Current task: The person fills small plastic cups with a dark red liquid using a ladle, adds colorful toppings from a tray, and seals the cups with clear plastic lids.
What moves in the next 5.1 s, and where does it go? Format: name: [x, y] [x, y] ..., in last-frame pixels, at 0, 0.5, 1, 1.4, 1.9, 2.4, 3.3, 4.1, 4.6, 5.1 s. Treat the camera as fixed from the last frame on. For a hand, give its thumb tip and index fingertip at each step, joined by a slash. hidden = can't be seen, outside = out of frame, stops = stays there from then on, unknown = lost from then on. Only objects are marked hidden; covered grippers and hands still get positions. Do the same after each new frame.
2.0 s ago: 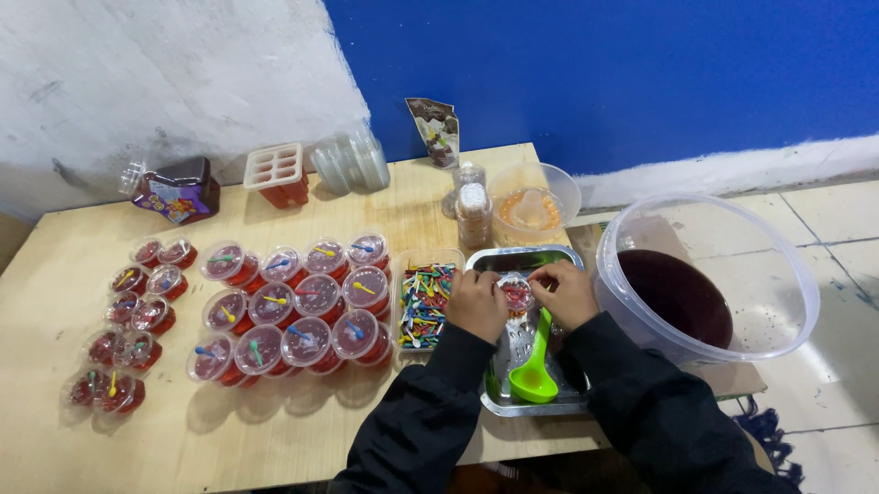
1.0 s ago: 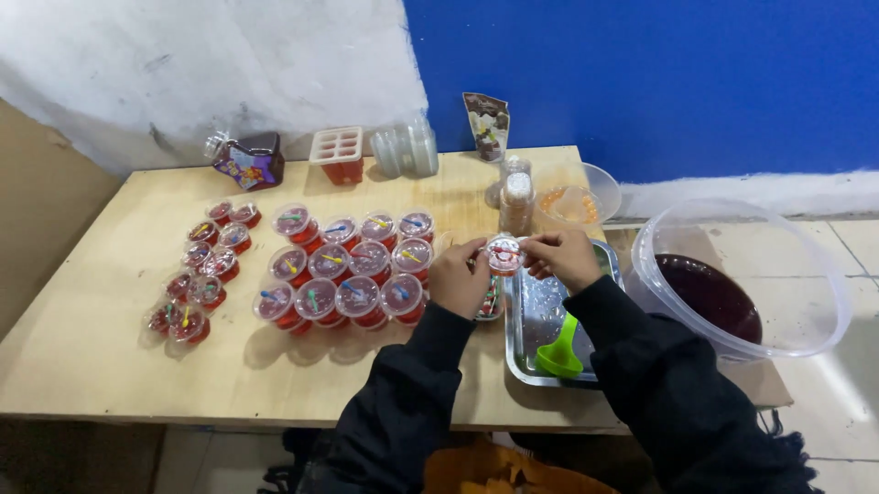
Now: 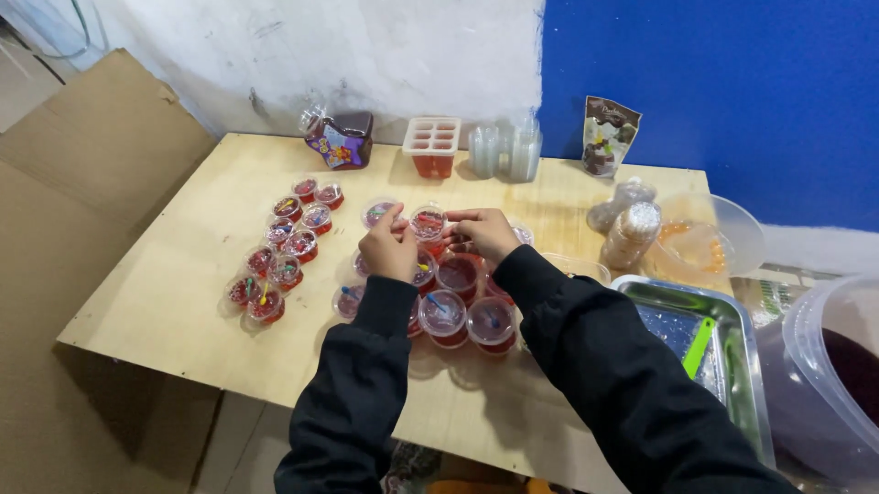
small clear lidded plastic cup: hidden hidden hidden hidden hidden [638, 203] [713, 291] [692, 308] stops
green plastic ladle: [698, 350] [698, 350] [698, 350] [698, 350] [698, 350] [698, 350] [698, 350] [698, 350] [685, 401] [729, 387]
left hand: [406, 232]/[399, 205] [409, 228]/[405, 202] [433, 208]/[433, 191] [582, 210]/[582, 158] [639, 242]/[609, 190] [630, 240]/[605, 192] [713, 292]/[696, 251] [692, 285]/[695, 280] [692, 281]/[687, 284] [685, 277]/[683, 277]
right hand: [454, 229]/[447, 216] [449, 229]/[445, 212] [465, 221]/[462, 201] [600, 190]/[596, 171] [628, 217]/[653, 185] [627, 213]/[648, 187] [747, 281]/[704, 269] [677, 337]/[700, 312] [671, 344]/[700, 303] [715, 325]/[723, 313]

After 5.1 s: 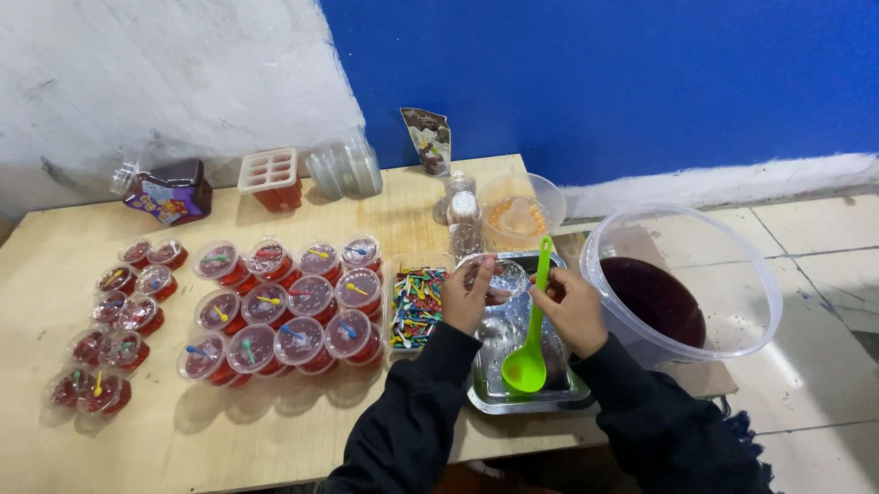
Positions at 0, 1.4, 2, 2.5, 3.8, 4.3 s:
small clear lidded plastic cup: [504, 280] [556, 271] stops
green plastic ladle: [530, 343] [637, 253] [634, 266] [651, 297] [652, 297] [625, 251]
left hand: [490, 259]/[494, 258] [549, 248]/[546, 254] stops
right hand: [529, 291]/[533, 280] [656, 227]/[653, 218] [632, 273]/[632, 265] [632, 282]/[643, 286] [635, 279]/[643, 284] [644, 240]/[643, 233]

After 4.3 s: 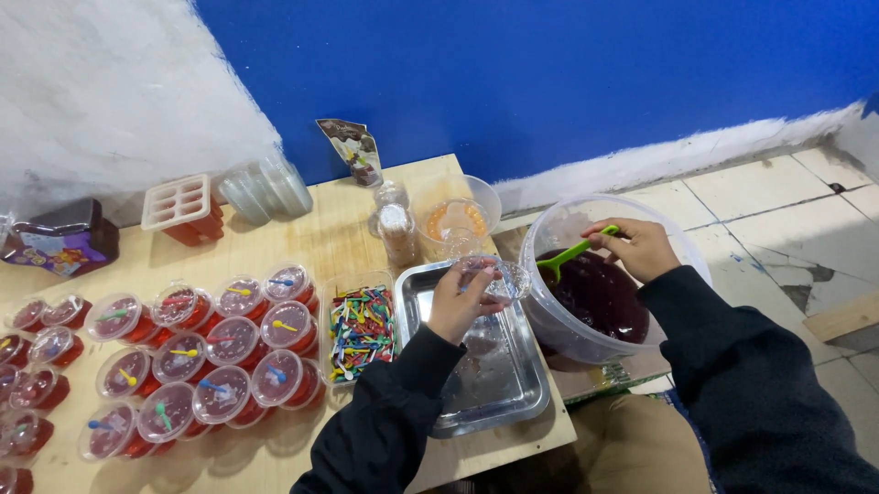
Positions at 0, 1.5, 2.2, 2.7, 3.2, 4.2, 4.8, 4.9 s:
small clear lidded plastic cup: [507, 281] [506, 279] [507, 277] [509, 273] [508, 272] [488, 269] stops
green plastic ladle: [567, 255] [585, 252] [597, 285] [606, 269] [629, 239] [545, 223] [539, 239] [538, 241]
left hand: [491, 269]/[493, 262] [496, 264]/[493, 258] [495, 262]/[494, 256] [496, 259]/[495, 253] [496, 259]/[498, 253] [473, 246]/[479, 235] stops
right hand: [586, 239]/[585, 231] [594, 239]/[594, 233] [594, 238]/[599, 254] [668, 196]/[654, 217] [725, 163]/[705, 183] [640, 165]/[630, 182] [629, 214]/[614, 220] [623, 227]/[610, 229]

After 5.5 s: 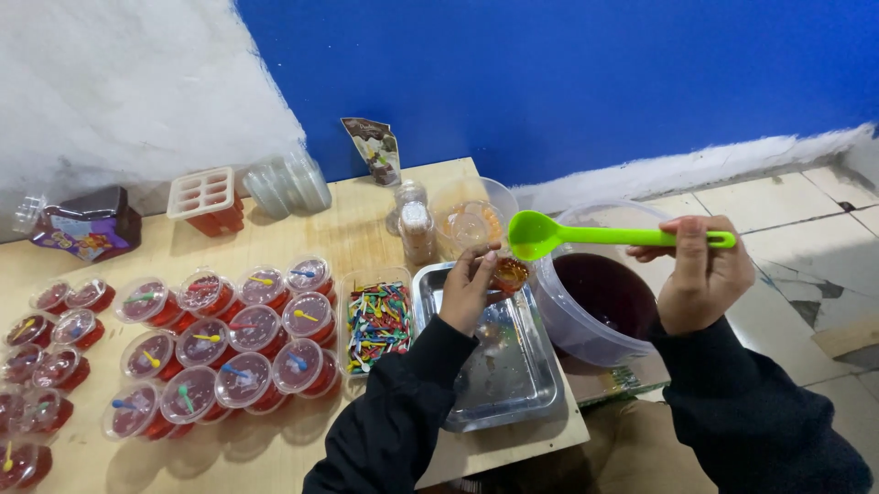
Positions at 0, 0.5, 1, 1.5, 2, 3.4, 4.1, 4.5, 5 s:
green plastic ladle: [580, 235] [616, 254] [607, 280] [616, 268] [627, 233] [565, 239] [572, 243] [620, 233] [620, 253]
left hand: [491, 255]/[498, 245] [504, 264]/[508, 258] [508, 264]/[512, 259] [506, 264]/[510, 259] [504, 263]/[508, 256] [491, 254]/[496, 243] [494, 255]/[500, 246] [494, 257]/[505, 249] [486, 257]/[499, 249]
right hand: [694, 221]/[670, 226] [667, 214]/[666, 221] [634, 236]/[632, 247] [690, 218]/[676, 233] [739, 171]/[714, 194] [654, 214]/[641, 223] [670, 219]/[655, 229] [751, 205]/[721, 221] [668, 254]/[661, 252]

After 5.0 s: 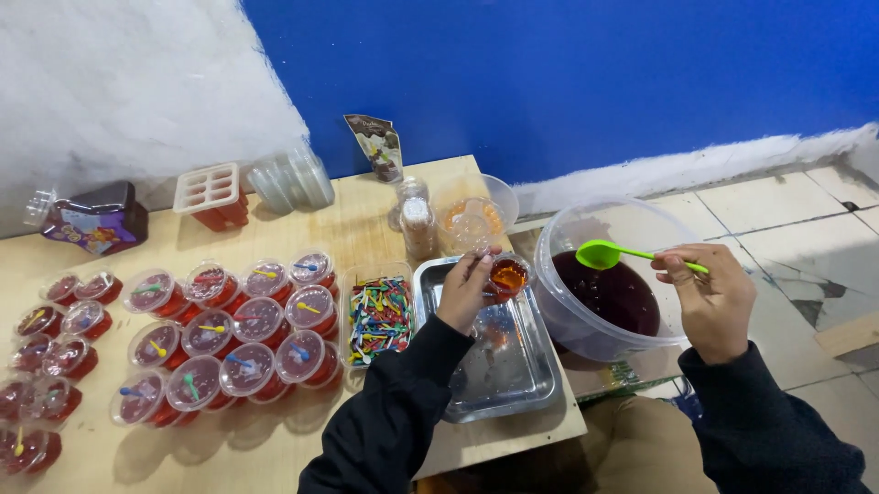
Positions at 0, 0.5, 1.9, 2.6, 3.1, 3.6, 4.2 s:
small clear lidded plastic cup: [507, 277] [456, 286] [449, 292] [453, 284] stops
green plastic ladle: [621, 254] [580, 258] [485, 351] stops
left hand: [486, 257]/[500, 250] [435, 264]/[452, 256] [412, 261]/[449, 259] [437, 271]/[439, 251] [436, 264]/[445, 262] [446, 271]/[447, 263] [454, 281]/[447, 267]
right hand: [668, 256]/[662, 254] [674, 224]/[678, 227] [488, 234]/[464, 261] [460, 266]/[460, 261] [455, 273]/[455, 260] stops

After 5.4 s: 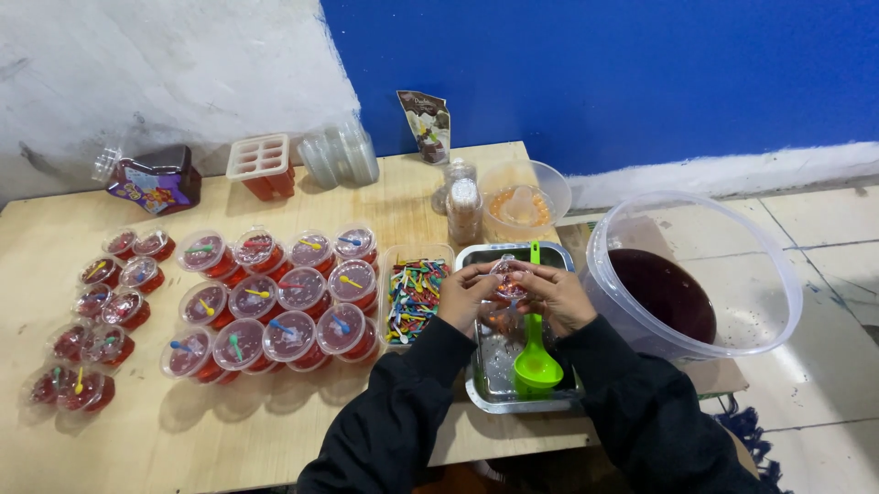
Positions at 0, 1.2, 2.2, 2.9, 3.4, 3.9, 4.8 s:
small clear lidded plastic cup: [510, 284] [511, 275] [506, 292] [496, 298] hidden hidden [496, 300]
tiny plastic spoon: hidden hidden hidden hidden hidden [427, 277] [494, 289]
left hand: [504, 278]/[499, 262] [518, 279]/[503, 256] [493, 288]/[492, 266] [447, 272]/[451, 261] [413, 281]/[417, 281] [416, 281]/[414, 276] [485, 295]/[487, 292]
right hand: [509, 274]/[510, 261] [522, 261]/[522, 256] [514, 279]/[513, 271] [491, 274]/[489, 264] [439, 297]/[445, 280] [433, 291]/[432, 282] [503, 288]/[503, 283]

